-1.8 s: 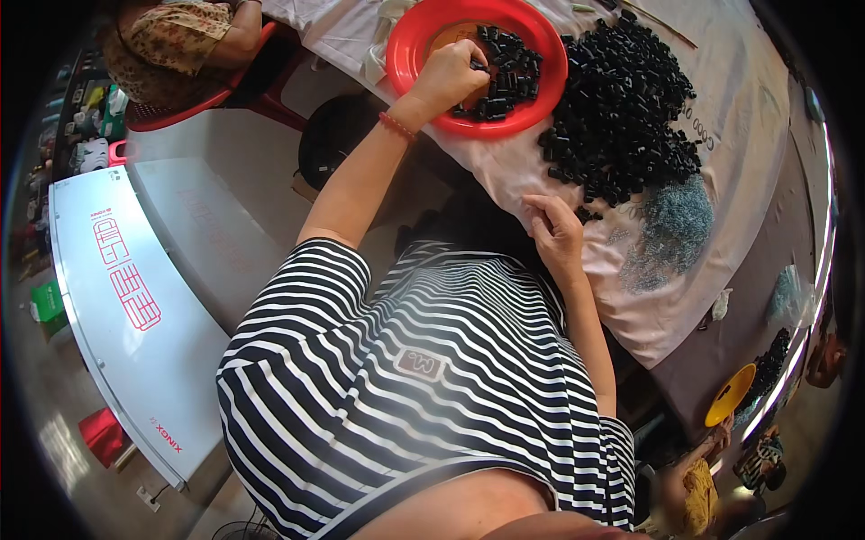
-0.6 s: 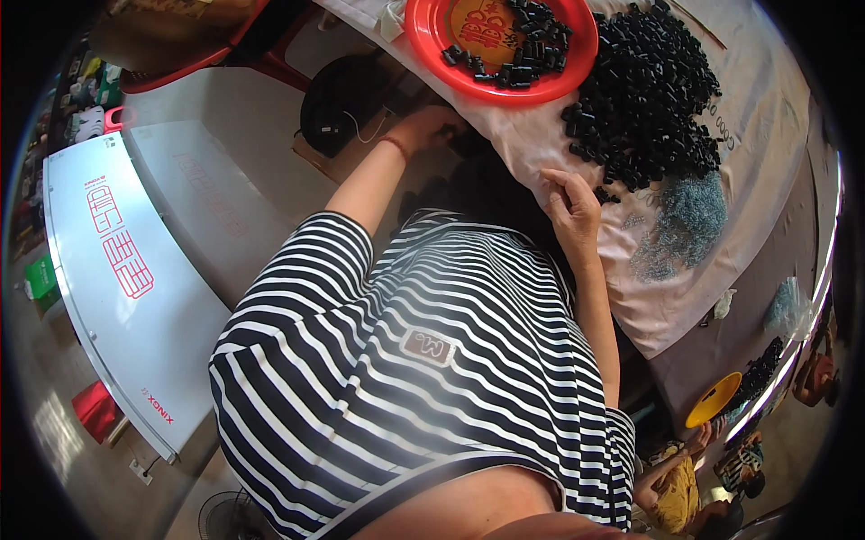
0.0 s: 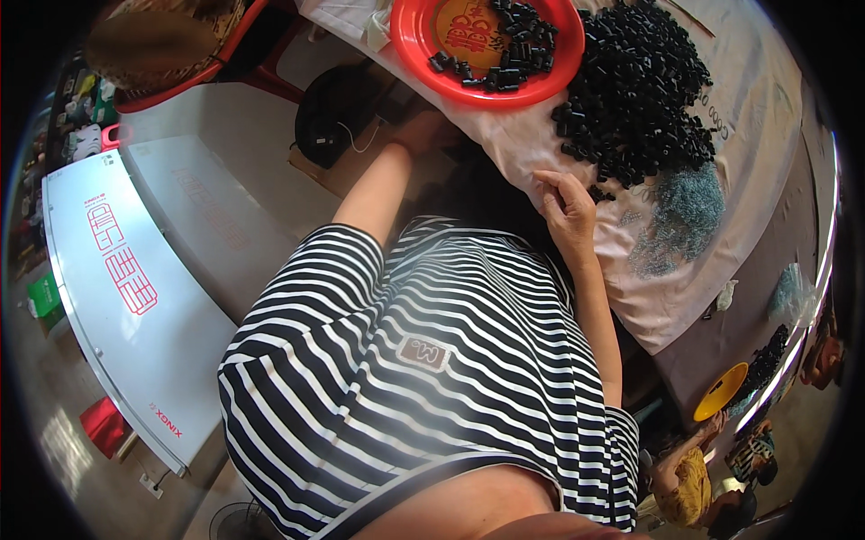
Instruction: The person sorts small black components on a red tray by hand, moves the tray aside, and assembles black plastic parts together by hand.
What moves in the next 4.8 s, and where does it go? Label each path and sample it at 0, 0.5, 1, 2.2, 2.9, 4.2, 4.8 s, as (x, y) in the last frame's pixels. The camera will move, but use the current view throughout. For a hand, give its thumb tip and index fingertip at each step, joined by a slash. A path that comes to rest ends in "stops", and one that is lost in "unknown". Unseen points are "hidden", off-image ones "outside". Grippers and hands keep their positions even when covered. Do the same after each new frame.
left hand: (451, 117)/(460, 118) (453, 64)/(443, 52) (482, 71)/(470, 49) (478, 48)/(473, 31) (482, 23)/(481, 26) (501, 50)/(495, 38) (499, 43)/(490, 44)

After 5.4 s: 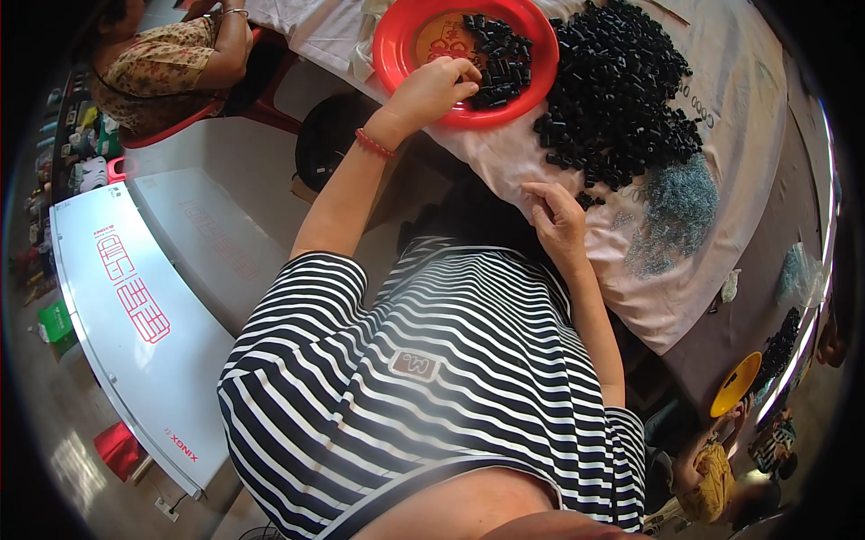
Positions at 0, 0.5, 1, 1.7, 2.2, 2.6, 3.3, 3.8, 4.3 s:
handful of small black components: (461, 78) (450, 78) (438, 79) (442, 78) (444, 78) (471, 91) (471, 73) (458, 57) hidden
left hand: (475, 88)/(474, 77) (465, 92)/(462, 78) (450, 57)/(467, 61) (484, 105)/(467, 91) (445, 54)/(465, 68) (487, 64)/(494, 77) (492, 77)/(478, 73) (477, 56)/(475, 57) (481, 60)/(470, 62)

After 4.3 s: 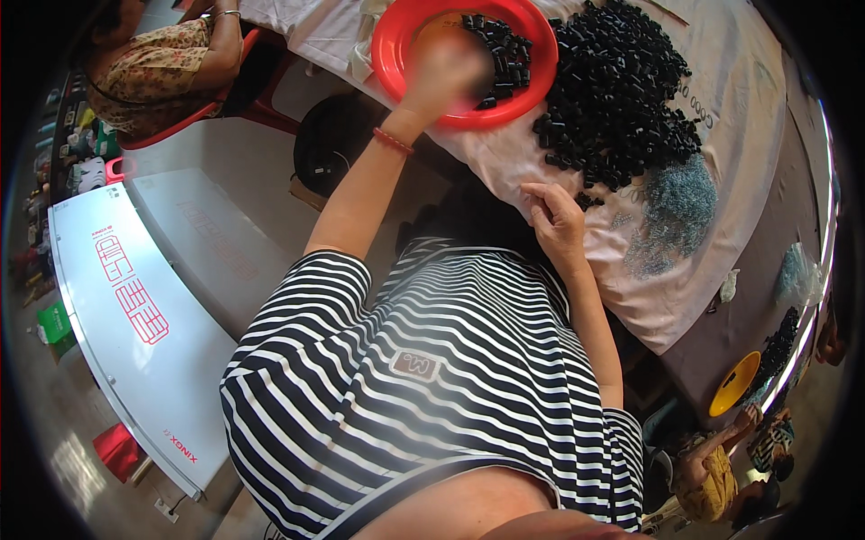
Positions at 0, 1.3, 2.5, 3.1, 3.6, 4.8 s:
left hand: (481, 60)/(470, 62) (478, 79)/(466, 75) (438, 149)/(439, 122) (462, 111)/(481, 118) (510, 40)/(512, 26) (461, 6)/(471, 14)

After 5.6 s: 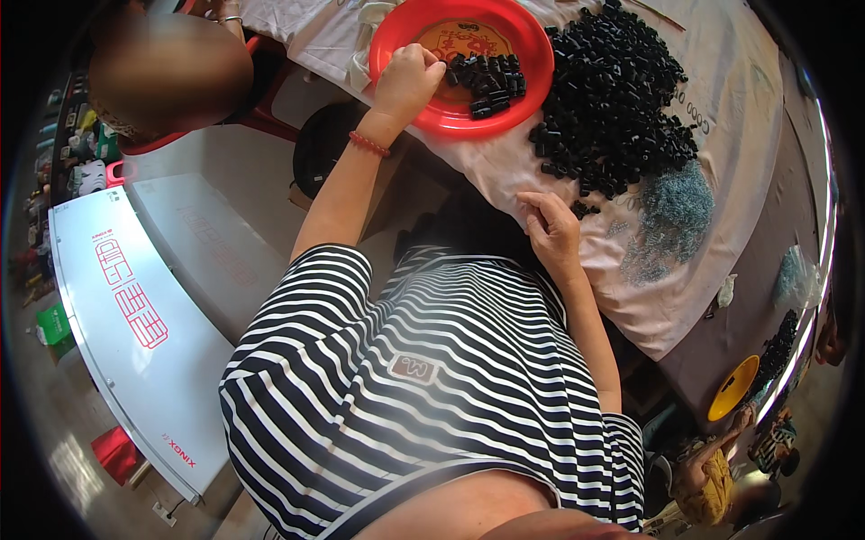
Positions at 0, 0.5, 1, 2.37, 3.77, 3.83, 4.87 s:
handful of small black components: (431, 55) (420, 70) (442, 74) (438, 59) (445, 64) (449, 67) (455, 68)
left hand: (440, 64)/(425, 61) (434, 46)/(442, 54) (461, 82)/(441, 66) (438, 37)/(450, 47) (460, 66)/(445, 63) (462, 68)/(447, 64) (466, 75)/(451, 62)

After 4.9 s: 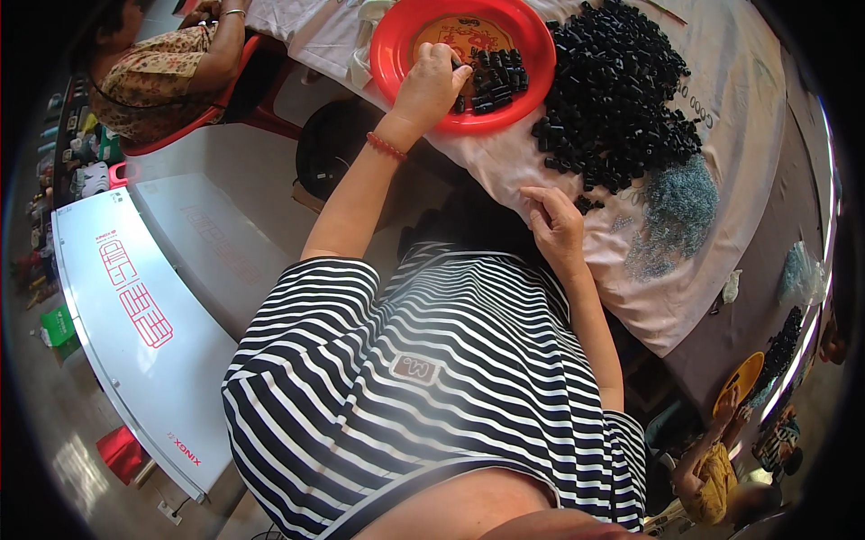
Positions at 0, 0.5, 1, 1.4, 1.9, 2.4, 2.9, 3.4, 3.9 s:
handful of small black components: (457, 63) (466, 70) (466, 73) (467, 76) (482, 77) (486, 72) (510, 76) (511, 73) (522, 65)
left hand: (468, 71)/(452, 57) (484, 77)/(457, 61) (487, 87)/(457, 62) (488, 96)/(459, 61) (504, 103)/(463, 64) (495, 80)/(472, 56) (525, 95)/(519, 48) (519, 86)/(521, 62) (519, 73)/(510, 58)

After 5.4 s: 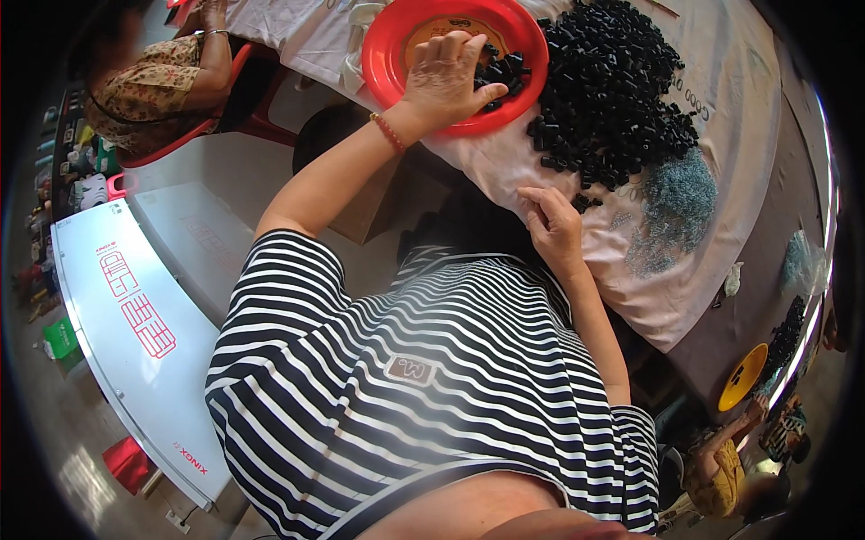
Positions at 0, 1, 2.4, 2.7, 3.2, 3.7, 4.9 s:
handful of small black components: (487, 65) (489, 46) hidden hidden hidden hidden hidden
small cluster of black components: hidden (494, 81) (494, 81) (494, 81) (494, 81) (512, 75) hidden
left hand: (500, 88)/(485, 38) (502, 52)/(492, 44) (439, 144)/(444, 136) (438, 153)/(444, 157) (444, 102)/(435, 68) (515, 100)/(515, 41) (519, 94)/(533, 68)

